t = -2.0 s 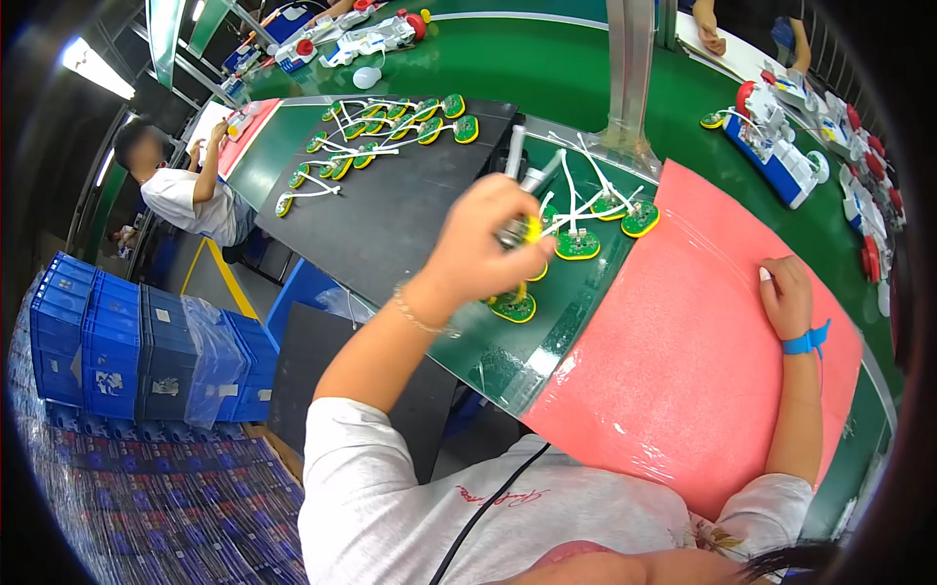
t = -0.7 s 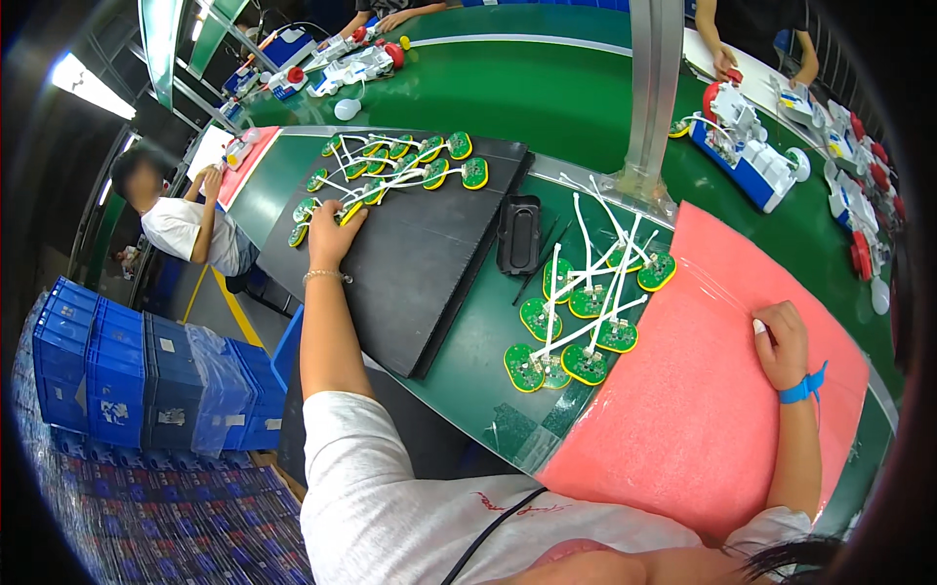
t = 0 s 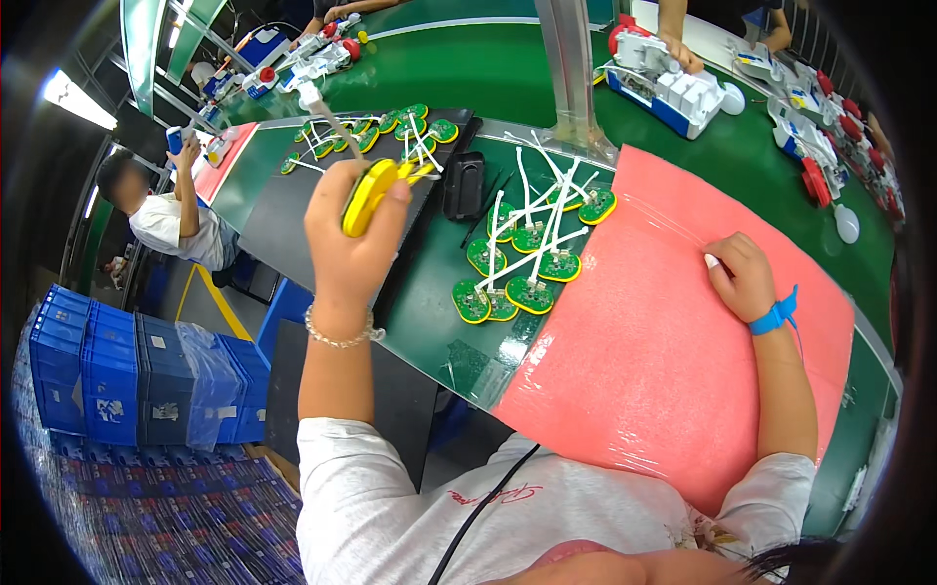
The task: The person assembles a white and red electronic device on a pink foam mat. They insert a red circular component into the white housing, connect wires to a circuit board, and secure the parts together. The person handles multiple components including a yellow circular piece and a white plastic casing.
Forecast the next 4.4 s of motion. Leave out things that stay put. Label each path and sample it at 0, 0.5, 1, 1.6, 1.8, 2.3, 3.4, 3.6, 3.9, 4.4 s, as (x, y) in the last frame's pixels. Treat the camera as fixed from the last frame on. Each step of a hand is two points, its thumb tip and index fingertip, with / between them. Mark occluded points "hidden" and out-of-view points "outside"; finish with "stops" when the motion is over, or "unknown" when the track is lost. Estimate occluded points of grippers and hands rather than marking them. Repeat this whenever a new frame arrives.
white and blue plastic housing: (671, 97) (671, 97) (671, 97) (671, 97) (671, 97) (671, 97) (671, 97) (671, 97) (696, 58) (731, 97)
red wheel with white motor gearbox: (637, 47) (637, 47) (637, 47) (637, 47) (637, 47) (637, 47) (637, 47) (637, 47) (695, 96) (698, 106)
white bulb with cable: (731, 98) (731, 98) (731, 98) (731, 98) (731, 98) (731, 98) (731, 98) (757, 138) hidden hidden
green and yellow wired circuit board: (369, 197) (565, 160) (612, 267) (630, 280) stops
green and yellow wired circuit board: (414, 173) (603, 167) (614, 205) (624, 248) stops
left hand: (399, 185)/(379, 177) (589, 169)/(574, 153) (607, 273)/(617, 240) (651, 302)/(640, 227) (705, 363)/(709, 290) unknown
right hand: (715, 260)/(713, 255) (712, 266)/(711, 259) (711, 268)/(709, 262) (715, 278)/(711, 265) (821, 368)/(772, 350) unknown

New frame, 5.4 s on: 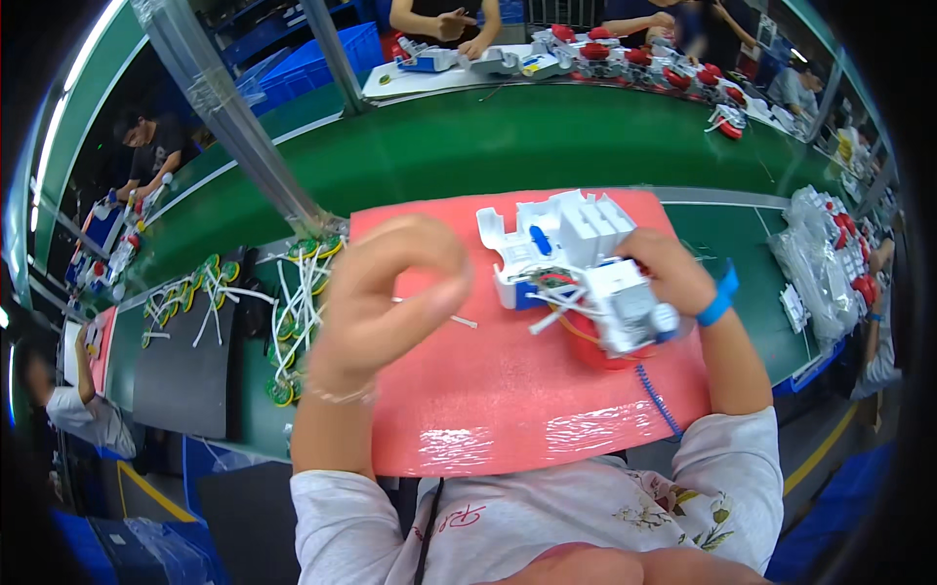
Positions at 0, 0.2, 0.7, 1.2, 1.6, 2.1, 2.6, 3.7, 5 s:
white and blue plastic housing: (559, 246) (518, 244) (522, 239) (537, 266) (537, 266) (537, 266) (537, 266) (507, 277) (528, 254)
red wheel with white motor gearbox: (618, 314) (572, 323) (582, 283) (499, 222) (483, 222) (467, 232) (477, 229) (443, 245) (425, 249)
left hand: (454, 336)/(459, 300) (514, 369)/(542, 315) (560, 349)/(549, 253) (417, 239)/(468, 221) (428, 242)/(490, 233) (412, 240)/(466, 219) (427, 224)/(445, 219) (443, 265)/(406, 240) (465, 281)/(436, 255)
right hand: (630, 277)/(618, 259) (581, 284)/(569, 269) (610, 268)/(596, 247) (563, 233)/(563, 222) (505, 323)/(504, 297) (547, 244)/(542, 221) (538, 259)/(519, 214) (527, 256)/(520, 227) (504, 293)/(480, 290)

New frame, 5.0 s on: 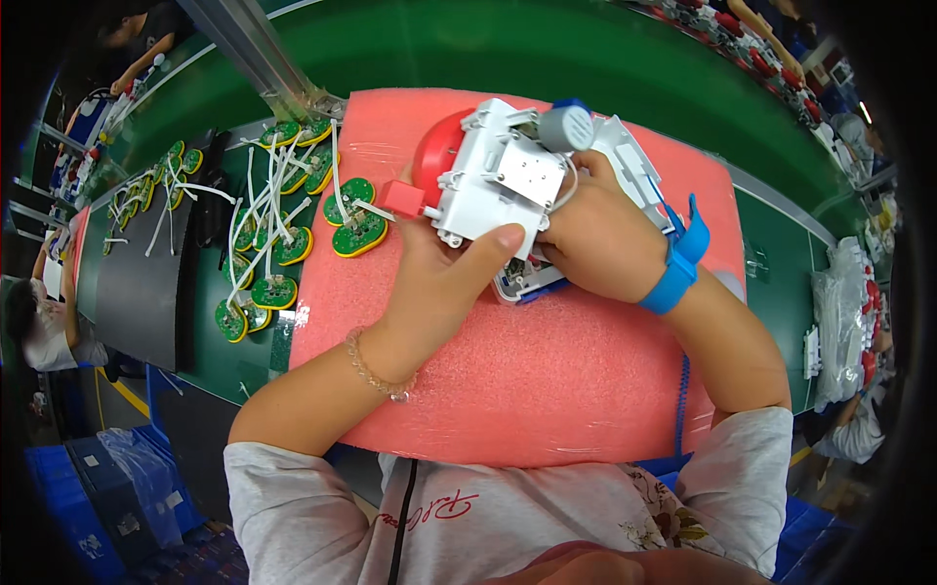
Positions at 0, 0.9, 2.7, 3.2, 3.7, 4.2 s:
white and blue plastic housing: (593, 197) (573, 268) (575, 270) (569, 265) (573, 241) (574, 237)
left hand: (514, 222)/(473, 169) (534, 234)/(497, 155) (535, 238)/(478, 147) (525, 235)/(471, 160) (512, 221)/(465, 159) (510, 226)/(466, 159)
right hand: (549, 238)/(520, 227) (568, 243)/(543, 221) (570, 241)/(544, 210) (565, 235)/(532, 206) (564, 225)/(533, 208) (558, 223)/(536, 201)

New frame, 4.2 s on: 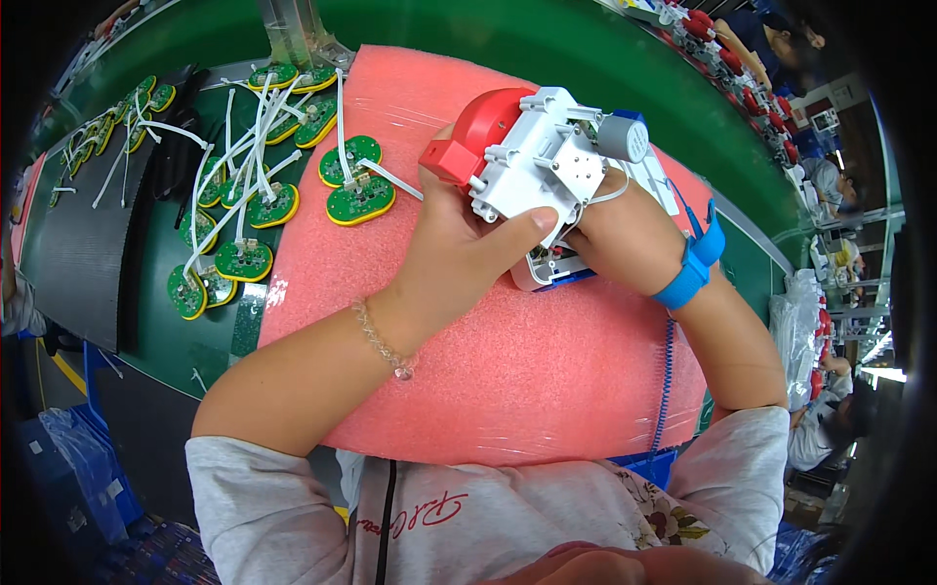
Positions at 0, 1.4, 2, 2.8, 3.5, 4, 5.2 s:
white and blue plastic housing: (586, 234) (606, 203) (606, 203) (606, 203) (597, 204) (587, 208) (574, 231)
red wheel with white motor gearbox: (524, 158) (533, 154) (541, 158) (545, 169) (558, 173) (547, 172) (524, 173)
left hand: (550, 214)/(501, 135) (533, 202)/(478, 129) (529, 211)/(469, 125) (525, 221)/(465, 134) (533, 240)/(459, 127) (536, 251)/(452, 136) (514, 244)/(459, 155)
right hand: (572, 217)/(552, 192) (578, 219)/(574, 221) (677, 178)/(676, 166) (620, 217)/(609, 210) (583, 221)/(574, 191) (565, 210)/(563, 196) (557, 212)/(543, 173)

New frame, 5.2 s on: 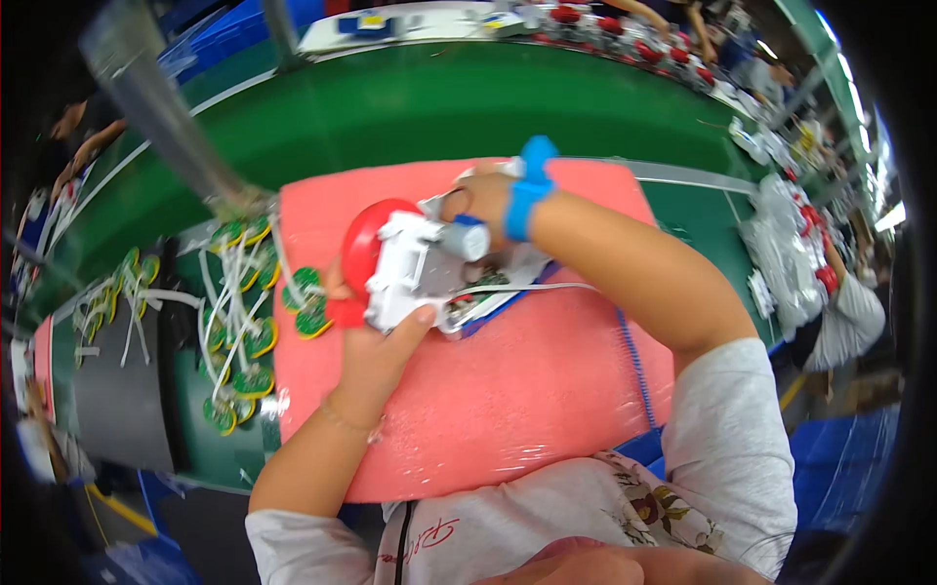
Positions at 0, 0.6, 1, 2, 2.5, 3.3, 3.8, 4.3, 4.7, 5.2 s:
white and blue plastic housing: (498, 271) (478, 241) stops
red wheel with white motor gearbox: (398, 263) (378, 278) stops
green and yellow wired circuit board: (313, 317) (313, 317) (317, 331) (344, 337) (361, 314) (397, 324) (403, 320) (408, 322) stops
left hand: (429, 310)/(372, 256) (316, 279)/(316, 254) (309, 289)/(303, 282) (369, 310)/(360, 311) (379, 300)/(357, 288) (413, 323)/(410, 279) (423, 305)/(415, 262) (427, 305)/(422, 270) (425, 310)/(424, 275) (425, 320)/(426, 289)
right hand: (474, 263)/(454, 235) (509, 275)/(503, 261) (516, 272)/(513, 257) (512, 236)/(494, 223) (514, 218)/(497, 211) (498, 251)/(483, 254) (501, 249)/(486, 253) (498, 245)/(484, 248) (496, 245)/(483, 247) (489, 263)/(484, 261)

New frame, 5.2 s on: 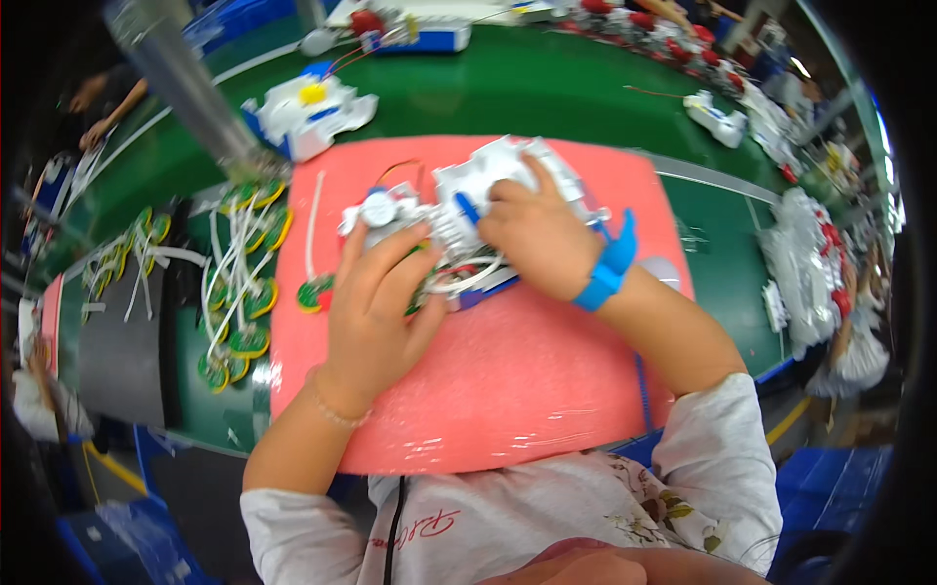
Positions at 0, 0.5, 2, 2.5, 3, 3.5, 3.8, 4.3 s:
white and blue plastic housing: (501, 219) (515, 215) (541, 229) (568, 68) (530, 51) (540, 12) stops
red wheel with white motor gearbox: (387, 222) (407, 222) (391, 194) (465, 3) (511, 15) outside stops
white bulb with cable: (660, 275) hidden (659, 317) (592, 217) (441, 93) (447, 44) stops
green and yellow wired circuit board: (420, 285) (447, 287) (376, 253) (444, 94) (473, 27) outside stops
left hand: (433, 289)/(436, 255) (425, 296)/(432, 264) (380, 262)/(367, 207) (370, 249)/(309, 182) (409, 251)/(380, 186) (421, 260)/(408, 211) (466, 352)/(449, 332) (478, 345)/(474, 357)
right hand: (506, 240)/(500, 237) (495, 237)/(495, 239) (569, 218)/(539, 235) (586, 114)/(548, 119) (549, 69)/(536, 80) (540, 103)/(527, 126) (468, 326)/(490, 329) (473, 348)/(479, 356)

